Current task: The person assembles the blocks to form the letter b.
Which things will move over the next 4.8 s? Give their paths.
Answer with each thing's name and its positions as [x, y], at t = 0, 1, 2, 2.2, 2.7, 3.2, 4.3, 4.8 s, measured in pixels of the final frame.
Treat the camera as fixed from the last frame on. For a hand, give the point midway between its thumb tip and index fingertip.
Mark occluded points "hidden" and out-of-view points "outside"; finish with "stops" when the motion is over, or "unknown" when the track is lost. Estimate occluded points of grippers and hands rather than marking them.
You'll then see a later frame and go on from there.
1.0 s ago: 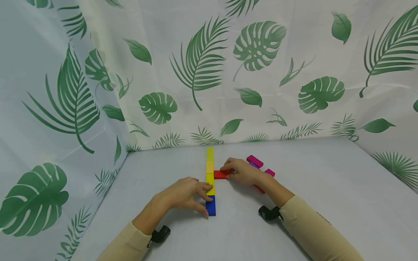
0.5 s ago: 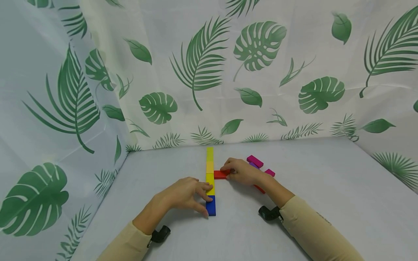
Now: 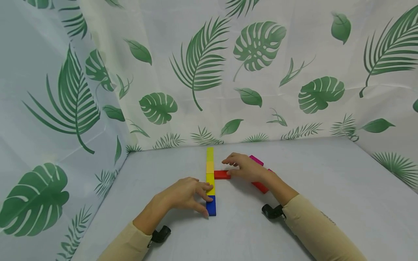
right hand: [231, 168] [248, 163] [255, 171] [256, 174] [257, 180] [259, 182] [261, 185] [260, 186]

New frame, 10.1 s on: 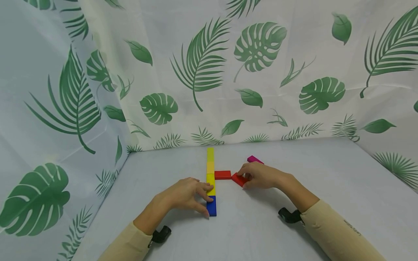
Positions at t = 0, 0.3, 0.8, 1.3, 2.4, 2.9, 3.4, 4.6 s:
right hand: [246, 183] [246, 183] [246, 183] [246, 182] [253, 161] [256, 161] [256, 166] [255, 172]

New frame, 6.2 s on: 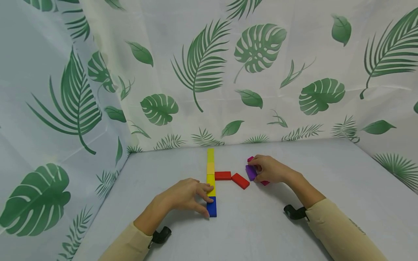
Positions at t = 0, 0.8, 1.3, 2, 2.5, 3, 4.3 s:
purple rectangular block: [251, 173] [249, 174] [251, 181] [253, 193] [254, 198] stops
right hand: [257, 173] [255, 174] [258, 182] [260, 193] [261, 198] stops

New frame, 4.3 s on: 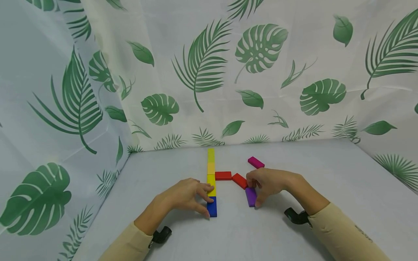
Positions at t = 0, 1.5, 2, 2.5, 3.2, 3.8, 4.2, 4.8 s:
right hand: [259, 197] [258, 197] [257, 197] [257, 197] [258, 197] [257, 196] [255, 178] [256, 164]

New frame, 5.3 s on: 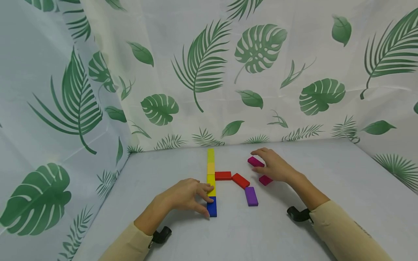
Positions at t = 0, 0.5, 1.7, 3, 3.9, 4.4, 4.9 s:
magenta rectangular block: [255, 162] [255, 161] [256, 167] [249, 170] [242, 178] [240, 188] [239, 195]
right hand: [258, 162] [258, 160] [261, 168] [254, 169] [245, 180] [244, 189] [244, 196]

